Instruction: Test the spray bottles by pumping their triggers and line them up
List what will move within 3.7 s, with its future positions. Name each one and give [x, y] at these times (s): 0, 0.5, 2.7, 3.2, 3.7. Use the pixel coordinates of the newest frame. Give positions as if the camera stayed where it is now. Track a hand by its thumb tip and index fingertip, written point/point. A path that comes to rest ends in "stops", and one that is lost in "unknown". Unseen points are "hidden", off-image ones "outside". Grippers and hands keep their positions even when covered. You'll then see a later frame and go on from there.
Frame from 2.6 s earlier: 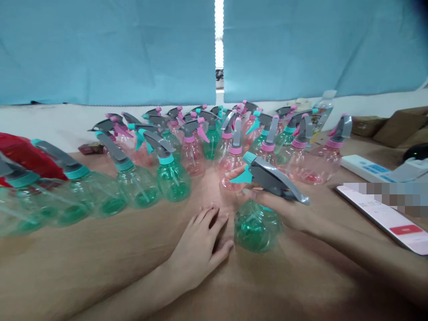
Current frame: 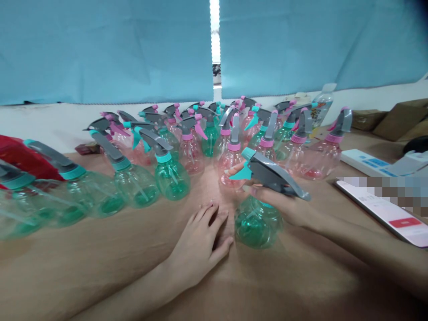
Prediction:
right hand: [248, 191]/[238, 177] [248, 191]/[237, 179] [248, 188]/[245, 182] [245, 188]/[232, 170] [244, 189]/[232, 169]

